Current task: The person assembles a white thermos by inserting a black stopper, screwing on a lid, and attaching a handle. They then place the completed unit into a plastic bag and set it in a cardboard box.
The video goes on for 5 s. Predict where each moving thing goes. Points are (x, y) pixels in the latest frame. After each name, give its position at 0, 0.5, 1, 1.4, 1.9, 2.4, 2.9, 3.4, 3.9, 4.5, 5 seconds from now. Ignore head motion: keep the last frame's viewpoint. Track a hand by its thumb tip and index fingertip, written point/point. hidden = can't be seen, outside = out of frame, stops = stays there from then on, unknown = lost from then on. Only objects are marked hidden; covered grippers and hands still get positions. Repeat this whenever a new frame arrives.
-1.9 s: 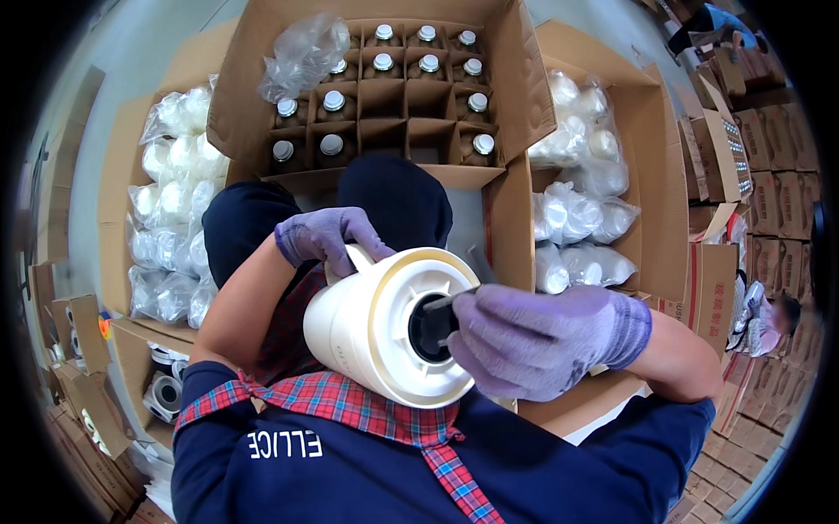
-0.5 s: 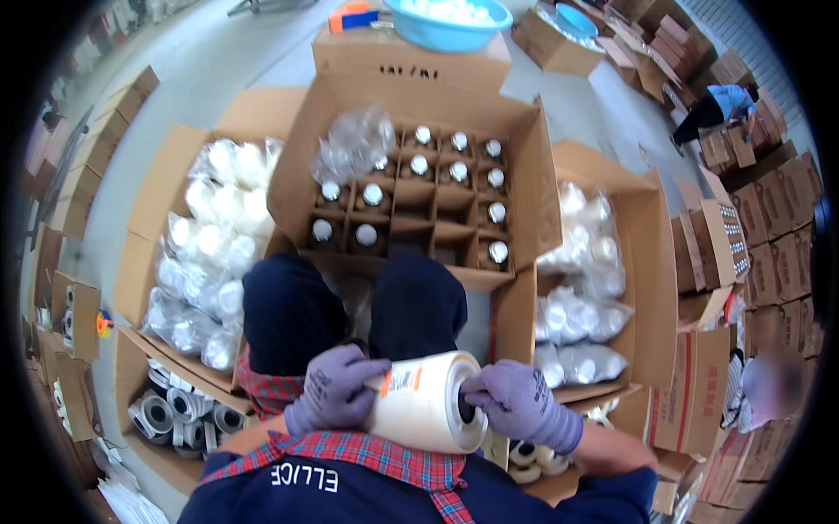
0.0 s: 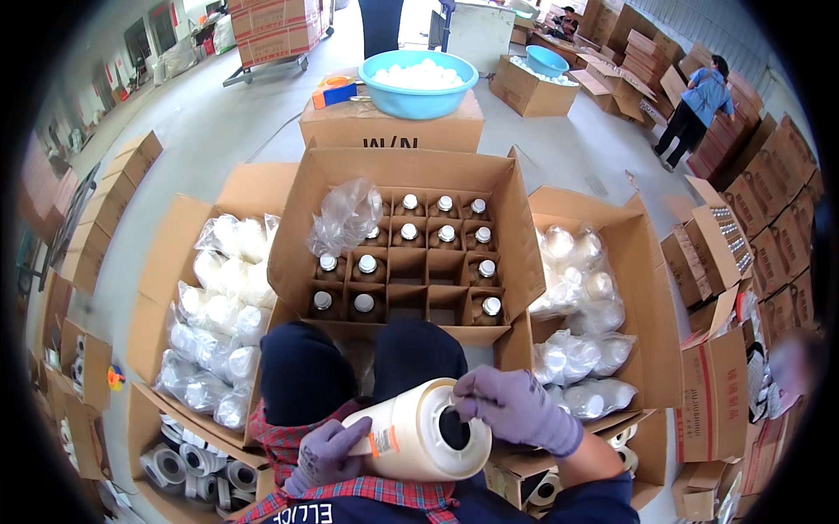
white thermos jug with handle: (413, 432) (422, 422) (354, 377) (362, 372) (388, 393) (391, 384) (391, 384) (391, 384) (375, 392) (485, 416) (600, 316)
two-pronged metal key tool: (459, 401) (462, 361) (475, 294) (476, 310) (478, 327) stops
clear plastic bag: (345, 216) (345, 216) (345, 216) (345, 216) (345, 216) (378, 208) (355, 211) (382, 289) (399, 371) (522, 405) (597, 314)
left hand: (362, 451)/(366, 421) (364, 437)/(365, 394) (311, 411)/(313, 370) (338, 392)/(330, 381) (356, 415)/(346, 407) (372, 217)/(367, 213) (360, 280)/(333, 218) (329, 317)/(348, 317) (321, 469)/(330, 459) (400, 457)/(407, 414) (482, 381)/(500, 370)
right hand: (455, 408)/(458, 397) (450, 372)/(452, 360) (474, 289)/(482, 285) (471, 318)/(487, 307) (390, 344)/(389, 299) (446, 268)/(459, 254) (382, 234)/(385, 215) (428, 310)/(418, 294) (436, 468)/(423, 455) (539, 409)/(531, 396) (567, 308)/(568, 308)

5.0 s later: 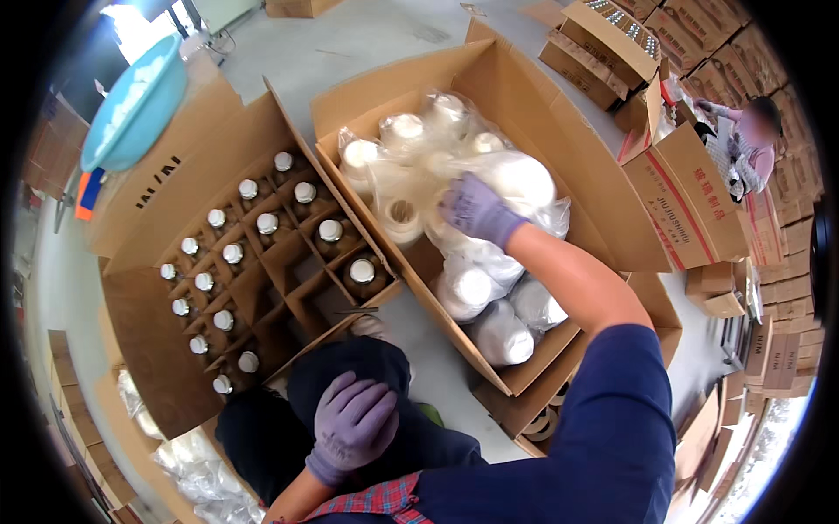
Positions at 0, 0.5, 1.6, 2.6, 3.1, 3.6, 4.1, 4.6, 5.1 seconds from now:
white thermos jug with handle: (505, 199) (495, 187) (482, 214) stops
clear plastic bag: (498, 203) (488, 191) (483, 217) stops
white thermos jug with handle: (399, 216) (399, 216) (399, 216) (412, 220) (408, 237) (410, 218) (425, 198) (309, 411) (303, 464)
clear plastic bag: (397, 207) (397, 207) (397, 207) (410, 213) (408, 237) (409, 218) (424, 199) (327, 397) (661, 376)
white thermos cup lid: hidden hidden hidden hidden hidden hidden hidden (439, 473) (384, 505)
left hand: (385, 412)/(393, 397) (379, 420)/(381, 403) (391, 410)/(388, 387) (365, 416)/(367, 395) (374, 419)/(376, 404) (382, 410)/(377, 394) (364, 412)/(361, 399) (214, 436)/(221, 393) (217, 457)/(234, 466)
right hand: (455, 214)/(456, 212) (448, 200)/(450, 201) (436, 239)/(440, 238) (400, 181)/(402, 182) (404, 248)/(382, 221) (407, 187)/(414, 191) (447, 208)/(453, 208) (388, 501)/(361, 487) (663, 226)/(669, 183)

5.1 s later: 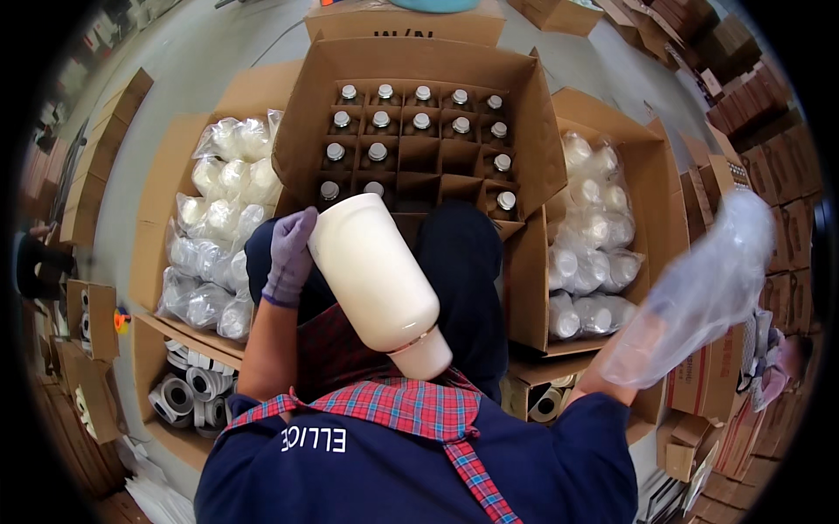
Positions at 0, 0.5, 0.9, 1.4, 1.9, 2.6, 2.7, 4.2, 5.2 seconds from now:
white thermos jug with handle: (376, 278) (403, 266) (417, 252) (417, 252) (451, 284) (492, 327) (501, 333) (508, 298) (441, 264)
clear plastic bag: (695, 288) (573, 251) stops
silver glass vacuum liner: (501, 165) (501, 165) (496, 174) (416, 110) (468, 220) hidden hidden hidden hidden
white thermos cup lid: (422, 355) hidden hidden hidden hidden (427, 329) (413, 320) (395, 351) (377, 320)
left hand: (316, 210)/(325, 228) (366, 225)/(379, 223) (324, 173)/(343, 173) (394, 101)/(412, 94) (411, 331)/(410, 242) (412, 333)/(421, 270) (400, 314)/(405, 266) (379, 356)/(386, 310) (375, 350)/(371, 333)
right hand: (707, 217)/(714, 209) (607, 219)/(630, 201) (491, 173)/(501, 161) (442, 113)/(473, 52) (483, 229)/(459, 209) (529, 328)/(526, 311) (527, 327)/(524, 311) (529, 307)/(525, 294) (485, 249)/(498, 215)

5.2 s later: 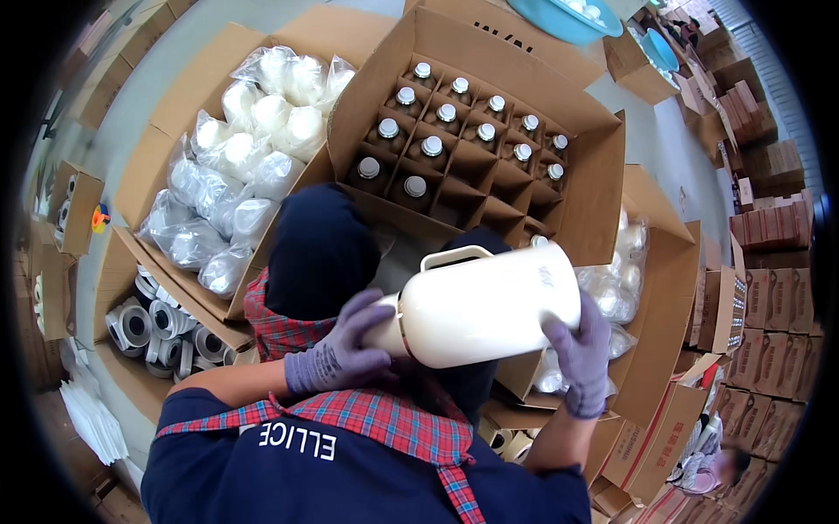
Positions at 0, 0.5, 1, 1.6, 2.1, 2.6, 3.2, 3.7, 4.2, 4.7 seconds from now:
white thermos jug with handle: (482, 308) (445, 314) (446, 310) (446, 310) (446, 310) (446, 310) (446, 310) (446, 310) (455, 292) (458, 290)
white thermos cup lid: (381, 326) (407, 389) (406, 389) (406, 389) (406, 389) (406, 389) hidden hidden hidden hidden
round white base cap with black centre: hidden hidden (507, 418) (571, 371) (524, 241) (521, 177) (489, 191) (498, 216) (487, 220) (493, 225)
left hand: (382, 369)/(391, 358) (399, 246)/(411, 229) (367, 150)/(384, 114) (551, 399)/(562, 326) (503, 322)/(522, 196) (507, 254)/(520, 131) (444, 215)/(482, 157) (469, 218)/(490, 209) (439, 186)/(455, 174) (443, 186)/(458, 180)
right hand: (544, 324)/(559, 286) (539, 386)/(552, 375) (508, 414)/(523, 412) (516, 417)/(562, 410) (520, 278)/(542, 223) (515, 218)/(550, 159) (546, 208)/(539, 179) (536, 255)/(512, 218) (547, 238)/(520, 213) (539, 281)/(540, 218)

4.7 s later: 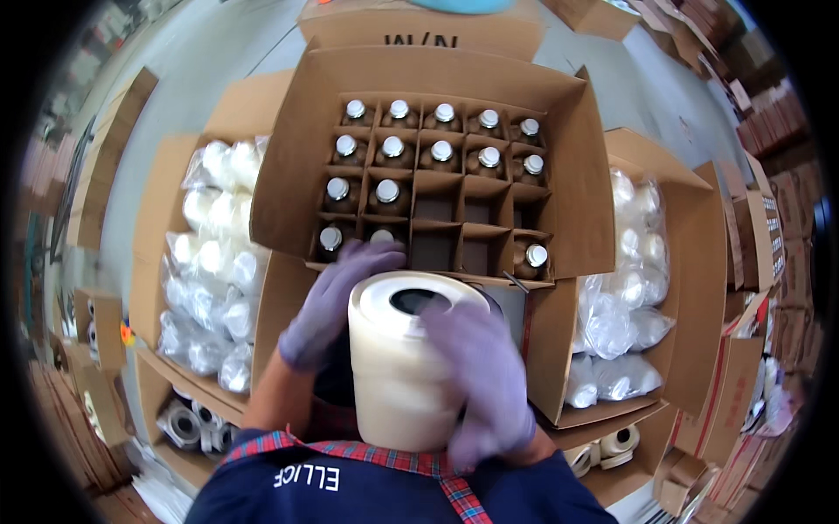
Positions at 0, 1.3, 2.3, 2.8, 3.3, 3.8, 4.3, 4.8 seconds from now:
two-pronged metal key tool: (516, 282) (516, 282) (481, 509) outside (502, 484) (489, 495) (475, 506) (481, 502)
white thermos jug with handle: (409, 377) (427, 440) (412, 454) (413, 463) (432, 455) (418, 427) (412, 462) (409, 459)
round white base cap with black centre: (418, 308) (432, 453) (446, 476) (453, 489) (478, 473) (450, 428) (449, 484) (448, 481)
left hand: (364, 269)/(388, 247) (397, 386)/(398, 389) (452, 410)/(452, 408) (449, 419)/(444, 415) (407, 432)/(395, 419) (380, 415)/(399, 386) (424, 425)/(403, 400) (410, 415)/(412, 409)
right hand: (457, 390)/(458, 299) (461, 508)/(436, 469) outside/(486, 521) outside (485, 500)/(501, 483) (565, 516)/(572, 494) (506, 512)/(501, 502) (502, 511)/(503, 498)

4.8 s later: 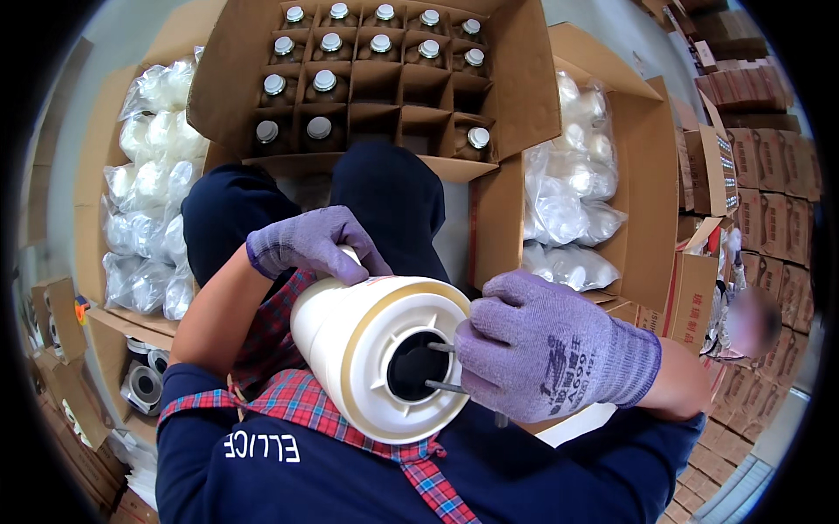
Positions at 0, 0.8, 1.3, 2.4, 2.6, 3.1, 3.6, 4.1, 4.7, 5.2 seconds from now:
two-pronged metal key tool: (459, 373) (479, 346) (496, 144) (467, 156) (467, 156) (467, 156) (467, 156) (467, 156) hidden hidden
white thermos jug with handle: (367, 348) (378, 321) (310, 228) (352, 253) (352, 253) (352, 253) (360, 213) (349, 229) stops
clear plastic bag: (556, 210) (556, 210) (556, 210) (581, 143) (506, 53) (612, 152) (591, 237) stops
white thermos cup lid: hidden hidden (341, 332) (371, 131) (371, 131) (371, 131) (376, 105) (361, 107) stops
round white base cap with black centre: (414, 363) (440, 332) (305, 137) hidden hidden hidden hidden hidden hidden hidden
clear plastic bag: hidden hidden hidden hidden hidden hidden (572, 170) (589, 78) outside (371, 9)
left hand: (360, 281)/(361, 280) (358, 370)/(314, 342) (261, 263)/(260, 248) (182, 222)/(188, 178) (387, 68)/(386, 6) (261, 120)/(286, 64) (312, 146)/(305, 108) (315, 121)/(266, 45) outside (263, 40)/(246, 6)
right hand: (488, 382)/(485, 361) (473, 353)/(466, 348) (488, 157)/(498, 145) (572, 126)/(574, 117) (452, 111)/(452, 79) (611, 202)/(636, 199) (588, 158)/(604, 150) (566, 67)/(571, 70) (452, 13)/outside (446, 41)/(460, 19)

